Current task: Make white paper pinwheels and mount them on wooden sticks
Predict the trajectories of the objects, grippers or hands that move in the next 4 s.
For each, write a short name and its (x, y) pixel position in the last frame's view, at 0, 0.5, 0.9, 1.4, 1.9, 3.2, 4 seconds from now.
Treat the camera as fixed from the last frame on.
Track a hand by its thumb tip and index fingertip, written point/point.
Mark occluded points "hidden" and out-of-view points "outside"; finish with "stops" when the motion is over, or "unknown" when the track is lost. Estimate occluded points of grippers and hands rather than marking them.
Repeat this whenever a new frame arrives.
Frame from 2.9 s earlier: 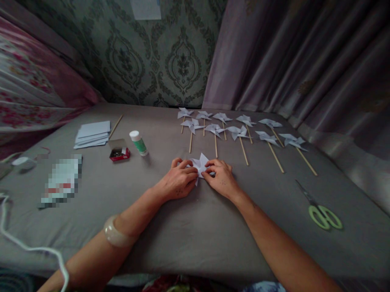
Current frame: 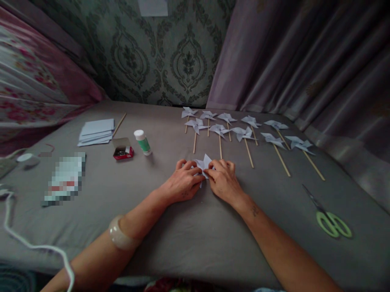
left hand: (199, 183)/(206, 182) (193, 167)/(195, 169) (199, 178)/(199, 178) (198, 177)/(201, 176) (196, 175)/(198, 175) (199, 176)/(192, 175) (190, 166)/(194, 171)
right hand: (208, 174)/(202, 175) (207, 171)/(204, 176) (210, 171)/(203, 174) (211, 170)/(203, 170) (206, 172)/(201, 173) (209, 173)/(202, 175) (211, 164)/(209, 162)

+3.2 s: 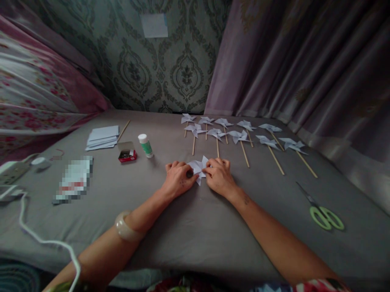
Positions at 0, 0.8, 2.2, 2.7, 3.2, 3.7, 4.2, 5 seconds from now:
white paper pinwheel without a stick: (200, 169) (200, 166) (193, 163) (201, 165) (204, 165) stops
left hand: (198, 176)/(192, 175) (190, 166)/(194, 171) (187, 157)/(185, 157) (195, 166)/(199, 163) (198, 177)/(203, 177) (199, 179)/(204, 179) (199, 178)/(204, 179) (201, 178)/(206, 175)
right hand: (208, 172)/(202, 175) (210, 165)/(207, 162) (201, 176)/(200, 179) (203, 177)/(203, 180) (205, 177)/(206, 177) (206, 176)/(205, 177) (207, 173)/(208, 175) (208, 169)/(209, 173)

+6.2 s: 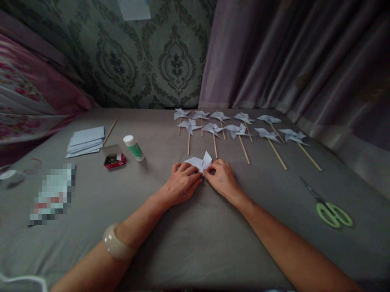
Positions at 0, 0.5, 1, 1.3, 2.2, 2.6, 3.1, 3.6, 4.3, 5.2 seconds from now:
left hand: (202, 180)/(203, 176) (202, 181)/(203, 177) (202, 181)/(202, 178) (203, 182)/(203, 178) (200, 180)/(200, 180) (188, 163)/(189, 169) (181, 159)/(183, 165) (179, 159)/(182, 164) (180, 159)/(183, 166) (176, 158)/(179, 165)
right hand: (206, 170)/(207, 173) (206, 170)/(207, 174) (206, 170)/(207, 173) (210, 167)/(205, 166) (204, 173)/(201, 176) (205, 172)/(200, 174) (212, 167)/(203, 166) (202, 172)/(200, 173) stops

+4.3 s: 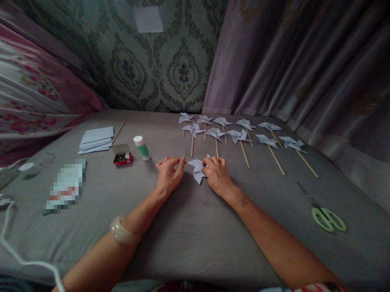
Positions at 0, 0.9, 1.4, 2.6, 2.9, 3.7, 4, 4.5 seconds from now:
left hand: (184, 160)/(186, 166) (180, 159)/(183, 166) (177, 156)/(179, 162) (119, 156)/(116, 155) unknown
right hand: (205, 171)/(201, 175) (210, 172)/(202, 175) (213, 171)/(204, 168) (214, 165)/(212, 166) stops

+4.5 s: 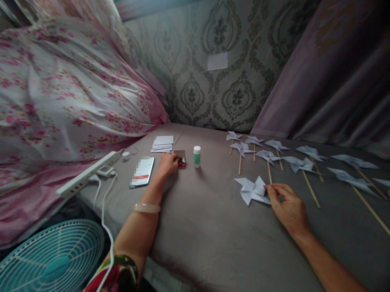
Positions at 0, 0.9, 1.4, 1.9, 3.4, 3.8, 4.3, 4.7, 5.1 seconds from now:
white paper pinwheel without a stick: (253, 191) (253, 191) (253, 191) (253, 191) (253, 191) (253, 191) (253, 187) (253, 187) (257, 183)
left hand: (177, 159)/(179, 161) (176, 161)/(180, 161) (180, 161)/(181, 162) (181, 158)/(180, 160) (261, 189)/(256, 192) (256, 187)/(253, 192) (244, 186)/(242, 189) (248, 189)/(244, 189) (250, 184)/(246, 184)
right hand: (269, 187)/(265, 188) (268, 187)/(265, 189) (268, 187)/(264, 189) (268, 187)/(264, 190) (255, 192)/(255, 191) (257, 191)/(257, 193) (273, 186)/(268, 183) stops

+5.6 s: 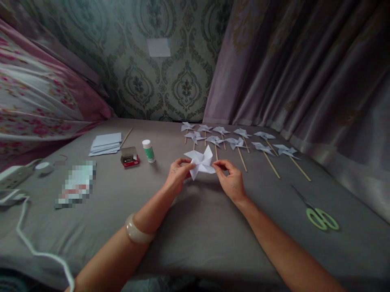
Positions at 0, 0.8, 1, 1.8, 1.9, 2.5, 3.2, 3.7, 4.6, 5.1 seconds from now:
left hand: (198, 165)/(191, 162) (202, 168)/(200, 165) (203, 168)/(197, 166) (205, 169)/(203, 165) (206, 170)/(204, 167) (206, 168)/(205, 170) (206, 168)/(205, 170) (206, 168)/(206, 170) (208, 168)/(208, 170) (208, 168)/(210, 168)

